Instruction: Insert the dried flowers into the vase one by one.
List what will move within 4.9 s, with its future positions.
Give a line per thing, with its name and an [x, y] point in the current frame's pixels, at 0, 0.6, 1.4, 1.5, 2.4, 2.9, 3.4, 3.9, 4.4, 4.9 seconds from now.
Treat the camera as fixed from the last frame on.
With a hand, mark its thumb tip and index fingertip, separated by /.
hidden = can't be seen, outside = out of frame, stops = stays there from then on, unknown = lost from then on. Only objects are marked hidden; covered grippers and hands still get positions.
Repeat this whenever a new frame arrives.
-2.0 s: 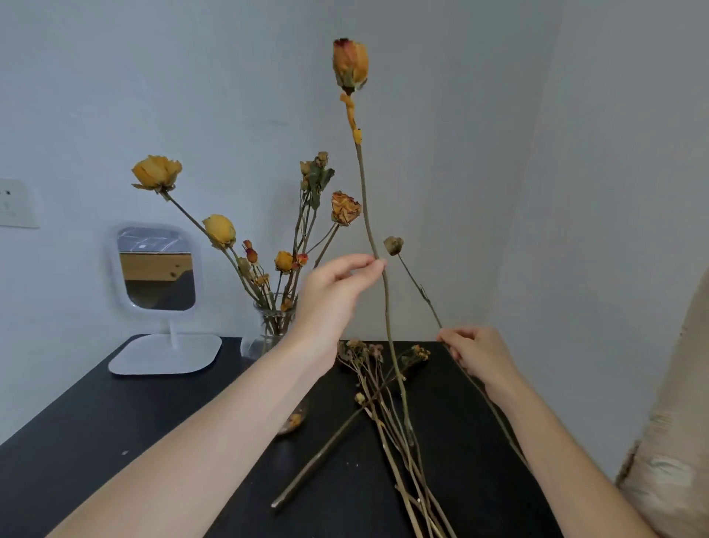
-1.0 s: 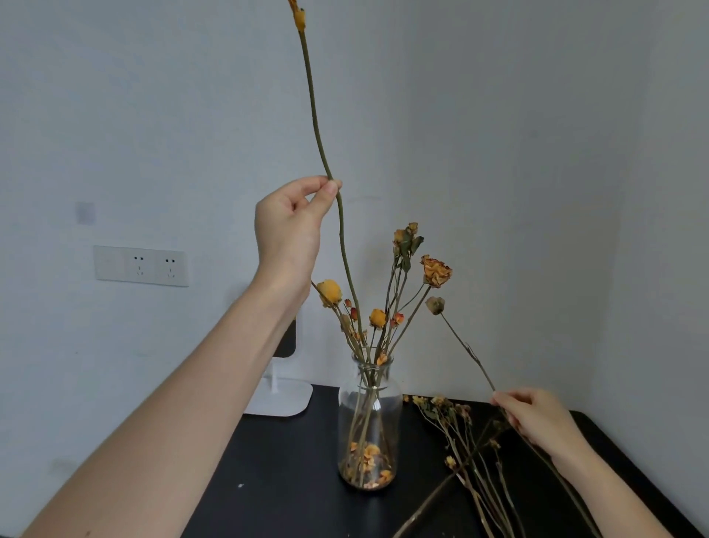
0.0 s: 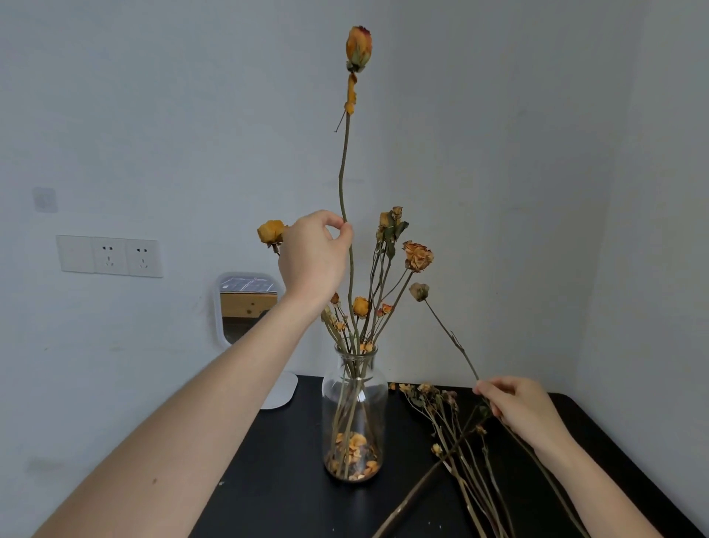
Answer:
dried orange rosebud on a long stem: [345, 222] [367, 290] [375, 307] stops
dried cream rose on a single stem: [480, 383] [476, 388] [522, 277] [522, 266] [477, 226] [365, 291] [355, 308] [354, 307] [356, 298] [356, 298]
left hand: [343, 216]/[343, 219] [367, 267]/[365, 273] [369, 379]/[344, 350] [376, 375]/[358, 347] [378, 364]/[344, 343] [379, 364]/[346, 348] [377, 364]/[346, 349] [378, 365]/[345, 348] [413, 459]/[414, 464] [442, 457]/[435, 466]
right hand: [475, 382]/[467, 390] [471, 390]/[465, 397] [513, 283]/[496, 289] [521, 268]/[503, 273] [468, 234]/[451, 241] [360, 295]/[357, 308] [349, 299]/[348, 310] [356, 306]/[358, 296] [469, 408]/[467, 404] [490, 454]/[490, 455]

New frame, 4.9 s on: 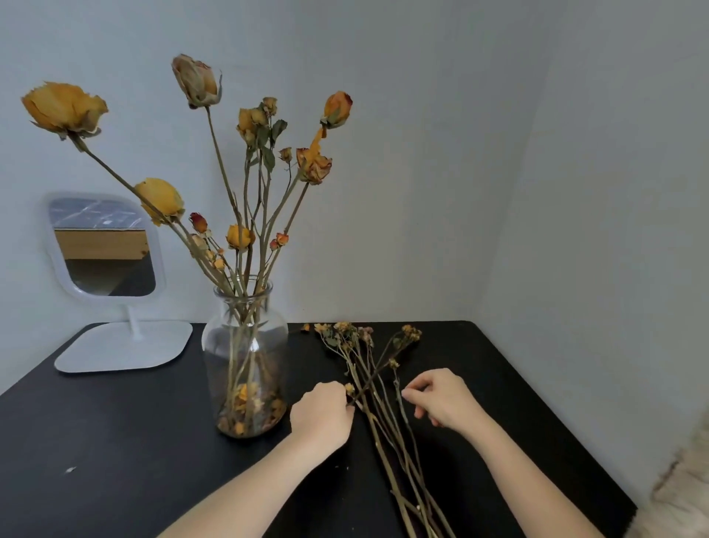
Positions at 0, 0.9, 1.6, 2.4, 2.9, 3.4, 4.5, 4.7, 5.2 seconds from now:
dried spray of small red-orange roses: [352, 402] [327, 395] [326, 340] [100, 71] [145, 120] [195, 160] [194, 208] stops
dried spray of pink roses: [399, 422] [388, 395] [420, 349] [388, 337] [388, 332] [384, 331] [427, 222] [450, 180] [423, 128]
left hand: [352, 398]/[345, 407] [330, 388]/[324, 403] [327, 345]/[324, 362] [135, 106]/[164, 132] [171, 160]/[190, 172] [205, 174]/[229, 189] [231, 323]/[206, 309] [260, 327]/[231, 295] [267, 315]/[244, 287]
right hand: [401, 389]/[401, 389] [378, 386]/[382, 390] [410, 327]/[407, 333] [376, 310]/[375, 312] [375, 310]/[375, 309] [372, 312]/[370, 314] [430, 206]/[418, 217] [458, 162]/[441, 180] [413, 128]/[397, 147]

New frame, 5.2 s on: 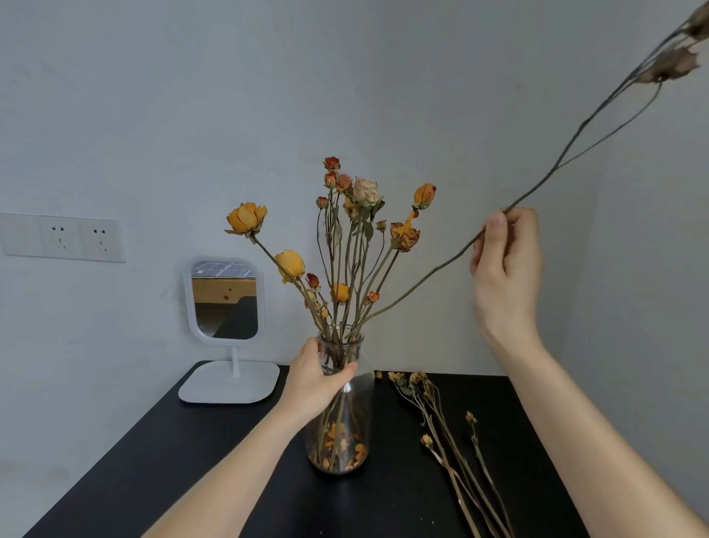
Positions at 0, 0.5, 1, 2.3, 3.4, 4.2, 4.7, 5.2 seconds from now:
dried spray of pink roses: [504, 212] [417, 200] [411, 187] [356, 303] [342, 282] stops
leafy dried stem with pale yellow blooms: [443, 457] [443, 457] [443, 457] [443, 457] [443, 457] [446, 455] [428, 441] [428, 441]
leafy dried spray of beige roses: [461, 457] [461, 457] [461, 457] [461, 457] [461, 457] [499, 478] [515, 466] [517, 464]
left hand: [358, 362]/[337, 336] [358, 368]/[340, 343] [357, 370]/[340, 343] [366, 364]/[345, 336] [448, 459]/[441, 465] [440, 449]/[439, 464] [422, 430]/[428, 443] [423, 434]/[428, 442]
right hand: [497, 214]/[486, 231] [409, 204]/[400, 222] [410, 181]/[399, 207] [338, 305]/[344, 319] [493, 450]/[490, 448] [472, 456]/[475, 467] [484, 433]/[490, 449] [485, 427]/[489, 433]

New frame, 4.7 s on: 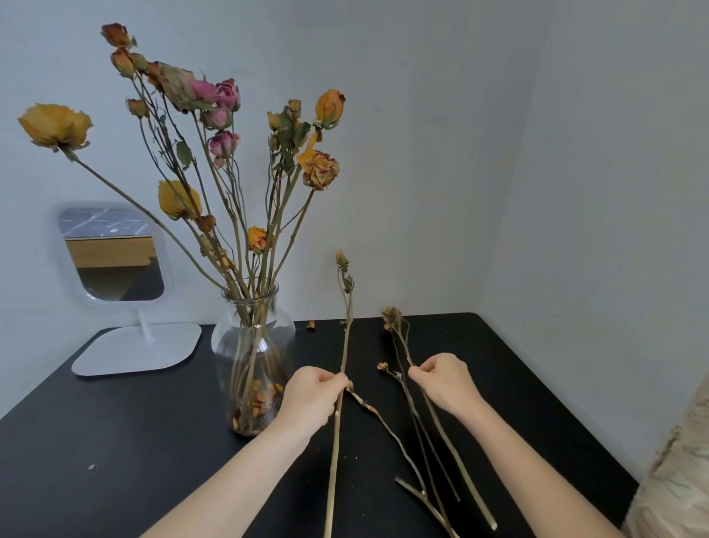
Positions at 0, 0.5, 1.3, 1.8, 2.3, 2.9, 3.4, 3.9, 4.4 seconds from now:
leafy dried stem with pale yellow blooms: [341, 386] [340, 387] [304, 297] [279, 121] [220, 117] [237, 136] [238, 128] [255, 172] [256, 237]
leafy dried spray of beige roses: [427, 399] [429, 397] [397, 379] [395, 376] [394, 376] [386, 376] stops
left hand: [345, 375]/[351, 386] [346, 379]/[350, 386] [314, 313]/[312, 321] [277, 165]/[279, 170] [239, 159]/[246, 164] [248, 171]/[252, 177] [247, 139]/[251, 150] [255, 185]/[257, 202] [275, 244]/[273, 264]
right hand: [408, 370]/[412, 384] [409, 364]/[412, 369] [384, 343]/[387, 345] [381, 343]/[383, 344] [381, 342]/[383, 343] [373, 346]/[377, 348] [374, 348]/[377, 349] [375, 351]/[378, 353] [373, 353]/[377, 355]

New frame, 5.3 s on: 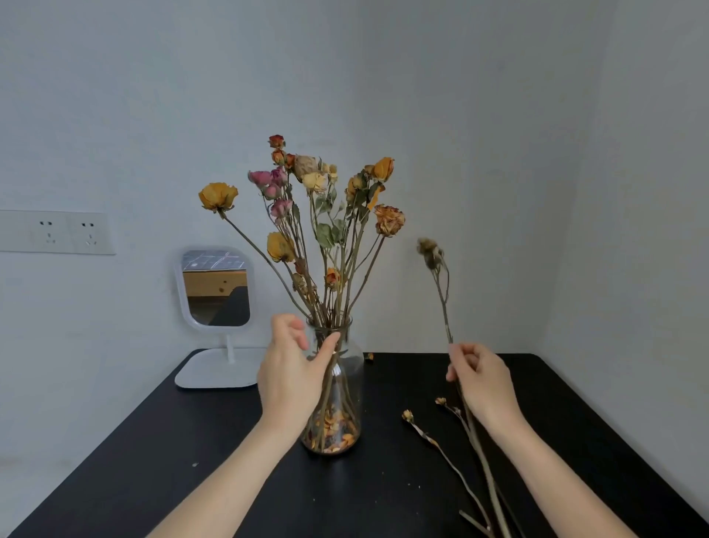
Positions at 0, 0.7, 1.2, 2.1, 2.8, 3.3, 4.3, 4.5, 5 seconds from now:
leafy dried spray of beige roses: [459, 377] [475, 235] [462, 204] [384, 225] [370, 253] [361, 277] [352, 291] stops
clear glass vase: [335, 392] [328, 386] [323, 389] [316, 390] [318, 394] [320, 395] [326, 397] stops
left hand: [337, 334]/[305, 325] [348, 344]/[319, 320] [344, 351]/[328, 322] [344, 353]/[324, 323] [344, 354]/[324, 323] [345, 355]/[326, 327] [343, 351]/[324, 321] [336, 357]/[309, 321] [426, 449]/[422, 455]
right hand: [449, 346]/[444, 348] [461, 244]/[451, 243] [449, 213]/[437, 213] [370, 240]/[359, 236] [357, 245]/[362, 253] [356, 270]/[360, 278] [393, 305]/[390, 302] [441, 351]/[437, 347] [475, 430]/[478, 432]

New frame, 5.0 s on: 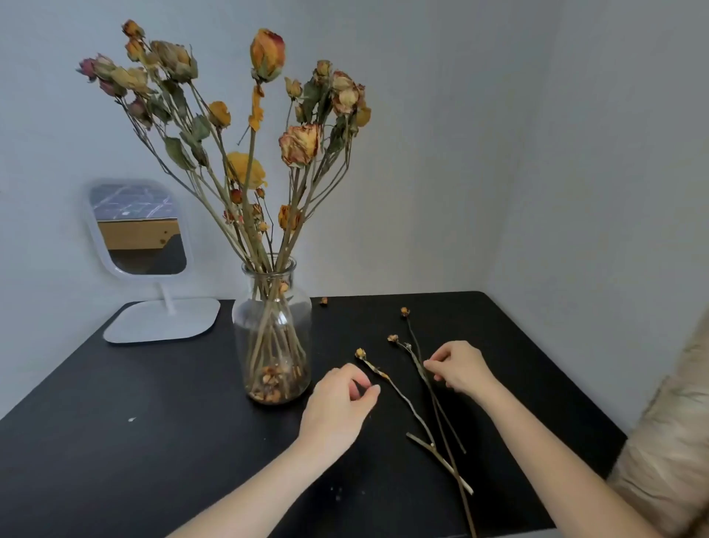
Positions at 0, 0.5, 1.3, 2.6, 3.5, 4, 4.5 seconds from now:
short forked stem with a small orange bud: [422, 423] [422, 424] [352, 387] [228, 213] [255, 221] stops
long thin stem with a tiny bud: [436, 413] [438, 398] [443, 350] [409, 332] [399, 331] [391, 335] [385, 327]
left hand: [377, 382]/[372, 388] [395, 371]/[382, 376] [361, 326]/[367, 330] [226, 170]/[232, 168] [251, 186]/[251, 190] [247, 190]/[246, 196] [263, 242]/[250, 231]
right hand: [424, 361]/[427, 363] [416, 366]/[424, 374] [424, 315]/[425, 321] [398, 310]/[399, 313] [389, 305]/[390, 309] [383, 306]/[384, 308] [377, 298]/[378, 303]

